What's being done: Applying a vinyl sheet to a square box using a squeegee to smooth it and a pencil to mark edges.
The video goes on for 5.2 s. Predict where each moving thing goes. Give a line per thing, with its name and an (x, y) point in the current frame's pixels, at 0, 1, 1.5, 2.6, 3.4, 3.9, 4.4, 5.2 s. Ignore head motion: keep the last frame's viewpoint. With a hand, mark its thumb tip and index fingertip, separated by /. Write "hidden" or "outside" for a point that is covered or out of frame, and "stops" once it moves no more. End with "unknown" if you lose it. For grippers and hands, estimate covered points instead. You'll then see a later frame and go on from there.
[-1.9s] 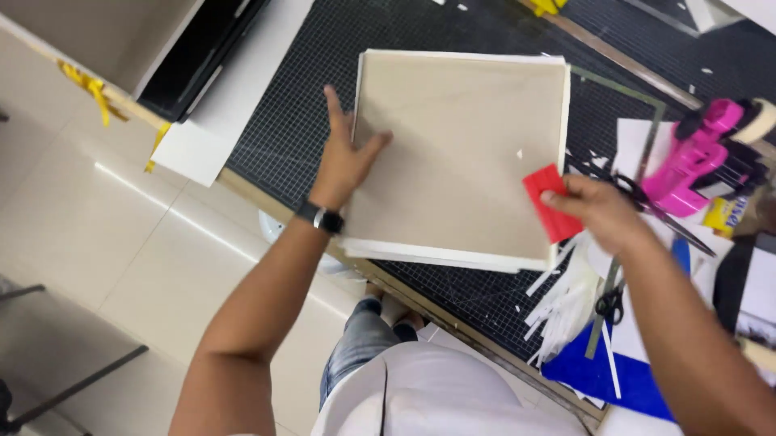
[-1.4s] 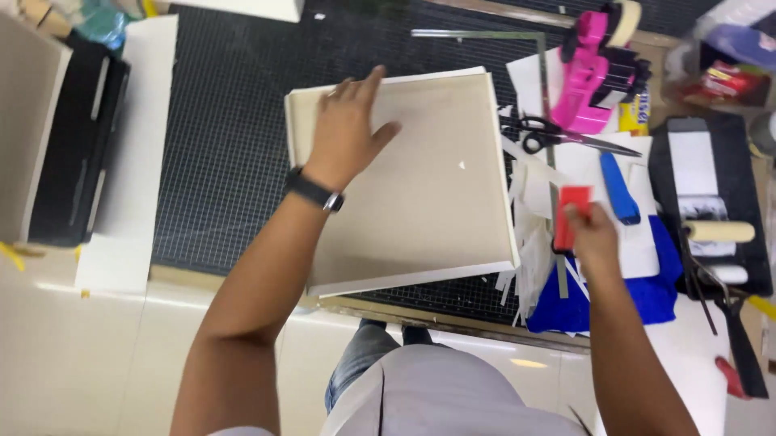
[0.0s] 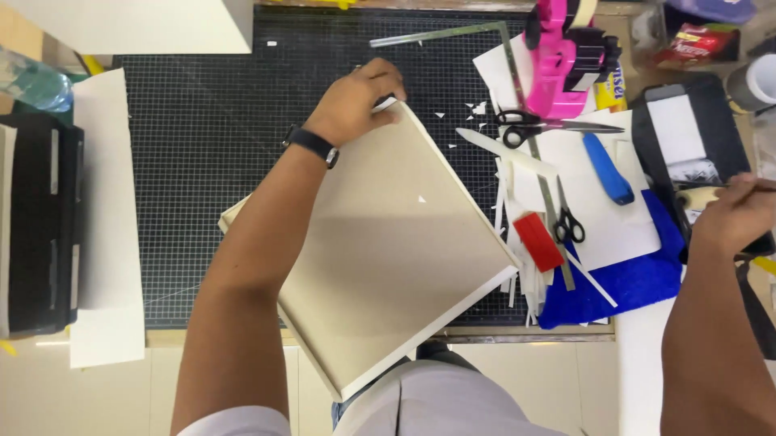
square cardboard box with white edges: (370, 242) (376, 246) (371, 242) (365, 236) (363, 246) (331, 235) (339, 203) (346, 212)
red squeegee: (537, 241) (537, 241) (537, 241) (537, 241) (537, 241) (537, 241) (534, 236) (467, 236)
thin brown paintbrush: (715, 189) (464, 162) (429, 142) (741, 230) (696, 250) stops
left hand: (396, 116)/(402, 100) (406, 101)/(408, 105) (390, 113)/(401, 105) (380, 116)/(398, 100) (306, 231)/(250, 190) (196, 231)/(131, 192) (338, 92)/(352, 57) (391, 149)/(382, 104)
right hand: (755, 175)/(738, 181) (460, 157)/(452, 150) (424, 134)/(419, 132) (760, 230)/(739, 229) (647, 257)/(642, 274) (420, 258)/(428, 218) (529, 247)/(542, 235) (471, 244)/(466, 228)

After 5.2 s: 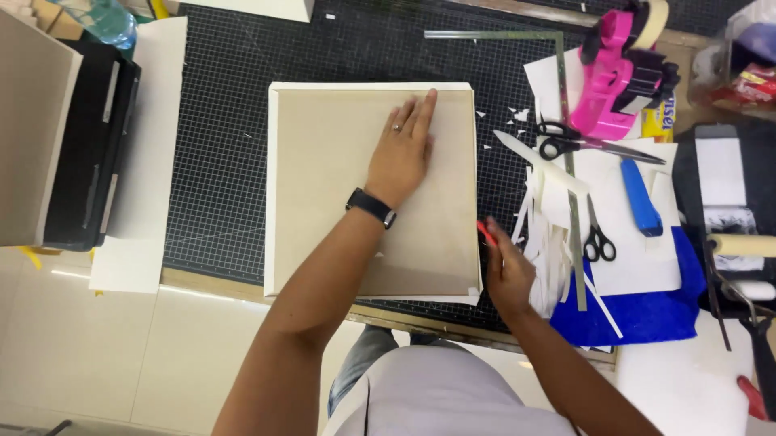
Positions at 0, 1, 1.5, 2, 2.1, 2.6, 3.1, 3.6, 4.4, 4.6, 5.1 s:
red squeegee: (487, 236) (549, 268) (535, 261) stops
thin brown paintbrush: (717, 299) (717, 299) (717, 299) (772, 273) (775, 252) outside outside (656, 158) (561, 189) (581, 224) (583, 294)
left hand: (430, 136)/(431, 90) (456, 170)/(451, 128) (506, 224)/(517, 179) (505, 223)/(518, 181) (507, 224)/(518, 180) (504, 220)/(515, 178) (495, 231)/(510, 190) (493, 239)/(507, 200) (501, 297)/(512, 248) (496, 297)/(511, 255) (424, 250)/(438, 183)
right hand: (491, 243)/(489, 227) (556, 274)/(561, 251) (710, 307)/(736, 310) outside outside outside outside/(770, 225) (656, 147)/(654, 151) (555, 174)/(537, 185) (582, 212)/(559, 215) (566, 284)/(548, 289)

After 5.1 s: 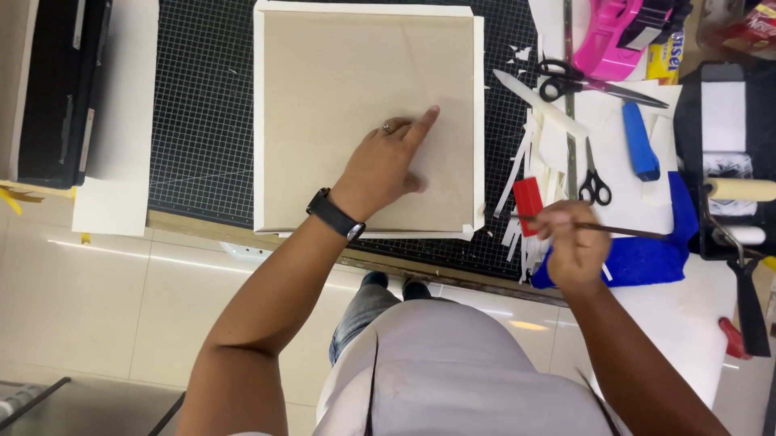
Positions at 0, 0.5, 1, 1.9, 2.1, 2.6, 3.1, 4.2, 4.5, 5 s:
thin brown paintbrush: (576, 225) (554, 224) (564, 227) (558, 266) (561, 264) (571, 229) (574, 179) (554, 168) (560, 84) (534, 63)
left hand: (417, 187)/(433, 113) (429, 162)/(510, 86) (431, 166)/(522, 118) (433, 164)/(524, 124) (432, 163)/(523, 124) (434, 153)/(521, 109) (434, 132)/(522, 87) (439, 101)/(525, 55) (437, 96)/(525, 54) (437, 75)/(523, 30)
right hand: (560, 212)/(541, 221) (537, 209)/(524, 219) (547, 212)/(537, 214) (536, 257)/(526, 258) (544, 253)/(532, 258) (560, 214)/(545, 215) (563, 163)/(548, 168) (535, 156)/(526, 177) (543, 65)/(535, 85) (518, 47)/(516, 60)

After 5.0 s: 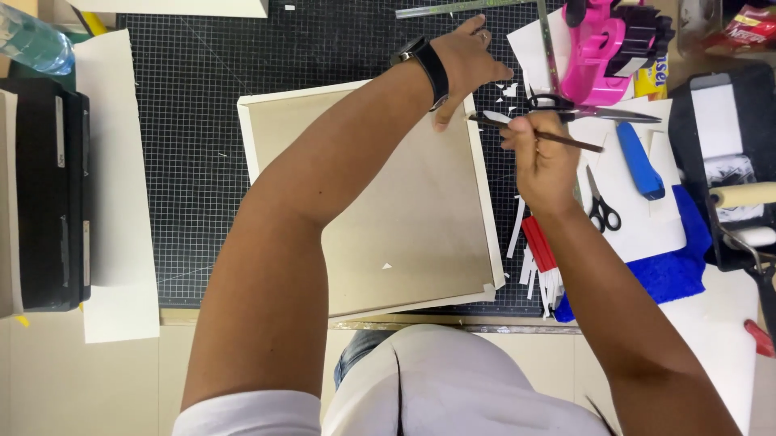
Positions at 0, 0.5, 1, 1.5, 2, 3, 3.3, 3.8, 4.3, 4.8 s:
thin brown paintbrush: (536, 133) (556, 163) (558, 133) (553, 117) (571, 163) (545, 77) (550, 83) (544, 41) outside outside
left hand: (432, 135)/(511, 76) (435, 133)/(510, 70) (433, 130)/(510, 68) (434, 131)/(508, 68) (431, 127)/(507, 64) (436, 103)/(474, 46) (436, 103)/(475, 47) (435, 101)/(475, 45) (439, 97)/(470, 30) (439, 99)/(468, 28)
right hand: (519, 123)/(516, 130) (541, 145)/(529, 159) (541, 117)/(533, 142) (534, 103)/(529, 118) (557, 150)/(544, 168) (526, 62)/(512, 87) (522, 75)/(512, 100) (526, 25)/(512, 54) outside/(513, 6) outside/(531, 3)

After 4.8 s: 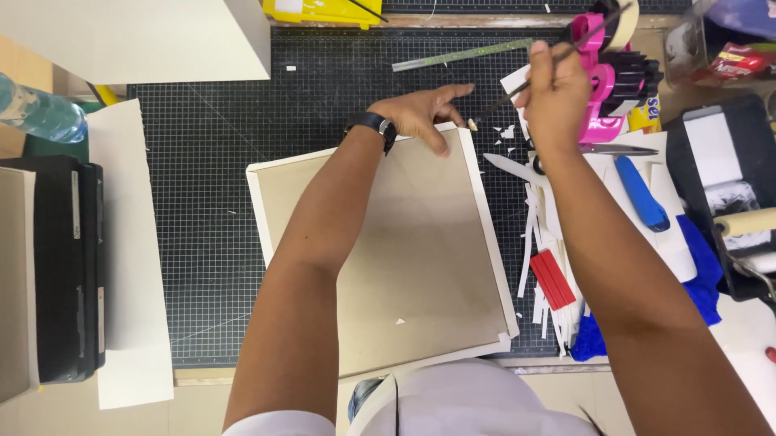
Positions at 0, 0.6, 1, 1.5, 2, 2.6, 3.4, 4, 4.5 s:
red squeegee: (552, 280) (552, 280) (552, 280) (552, 280) (552, 280) (551, 279) (474, 152) (526, 340) (543, 338)
thin brown paintbrush: (552, 64) (549, 108) (574, 155) outside outside (746, 289) stops
left hand: (447, 157)/(471, 86) (449, 158)/(477, 88) (450, 157)/(480, 90) (505, 169)/(547, 154) (474, 243)/(471, 229) (446, 247)/(456, 230) (441, 213)/(432, 190) (447, 219)/(438, 196) (301, 236)/(227, 207)
right hand: (541, 44)/(534, 71) (551, 89)/(537, 105) (565, 143)/(551, 155) outside (772, 275)/outside (556, 293)/(568, 278) (479, 169)/(483, 155) (538, 348)/(532, 342) (555, 330)/(537, 320)

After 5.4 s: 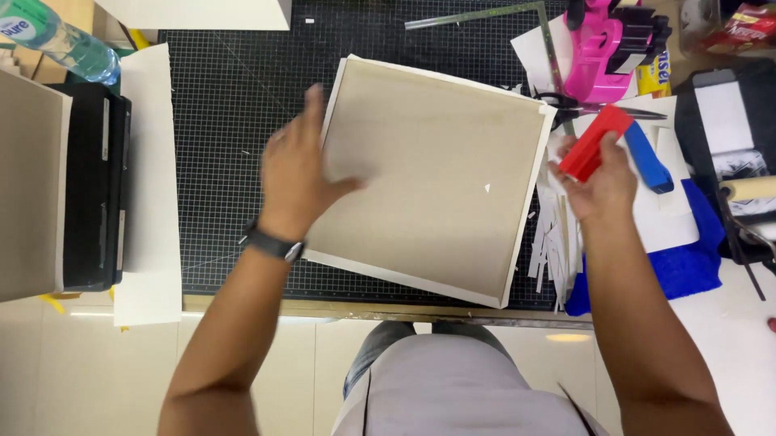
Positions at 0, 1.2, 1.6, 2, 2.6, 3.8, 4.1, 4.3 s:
square cardboard box with white edges: (427, 179) (421, 201) (419, 202) (424, 204) (419, 199) (411, 198) stops
red squeegee: (594, 143) (502, 115) (504, 111) (502, 131) (470, 103) (412, 85) (409, 98) (389, 97)
left hand: (359, 185)/(313, 87) (473, 147)/(470, 109) (470, 151)/(467, 116) (469, 154)/(463, 73) (450, 147)/(435, 104) (407, 184)/(388, 139) (404, 194)/(386, 145) (404, 195)/(386, 146)
right hand: (619, 135)/(604, 140) (508, 134)/(499, 112) (524, 125)/(507, 110) (528, 153)/(503, 127) (492, 113)/(473, 103) (441, 97)/(416, 81) (437, 106)/(413, 96) (410, 114)/(389, 95)

